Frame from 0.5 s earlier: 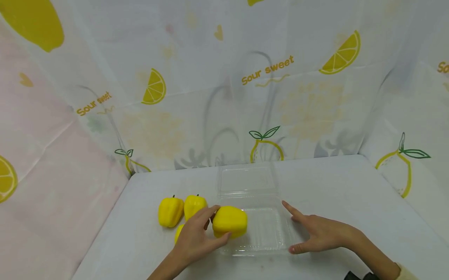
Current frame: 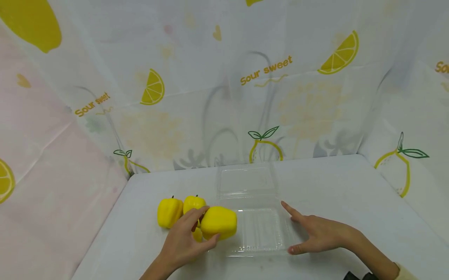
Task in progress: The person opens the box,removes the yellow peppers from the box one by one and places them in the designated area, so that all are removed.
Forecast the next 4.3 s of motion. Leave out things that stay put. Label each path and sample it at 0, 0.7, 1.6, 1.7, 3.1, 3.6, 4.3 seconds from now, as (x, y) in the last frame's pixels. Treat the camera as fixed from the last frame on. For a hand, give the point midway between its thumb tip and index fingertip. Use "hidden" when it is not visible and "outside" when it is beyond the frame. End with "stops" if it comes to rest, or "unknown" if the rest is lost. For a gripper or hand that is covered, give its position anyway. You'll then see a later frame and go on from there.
yellow bell pepper: (219, 222) (200, 221) (181, 222) (178, 223) (153, 232) (152, 241) (158, 247)
left hand: (210, 224) (190, 223) (170, 225) (167, 225) (143, 231) (140, 239) (148, 245)

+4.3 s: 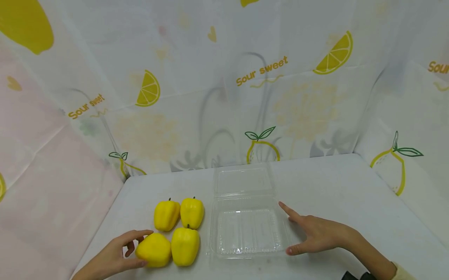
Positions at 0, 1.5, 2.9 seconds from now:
left hand: (145, 249) (149, 246) (143, 234)

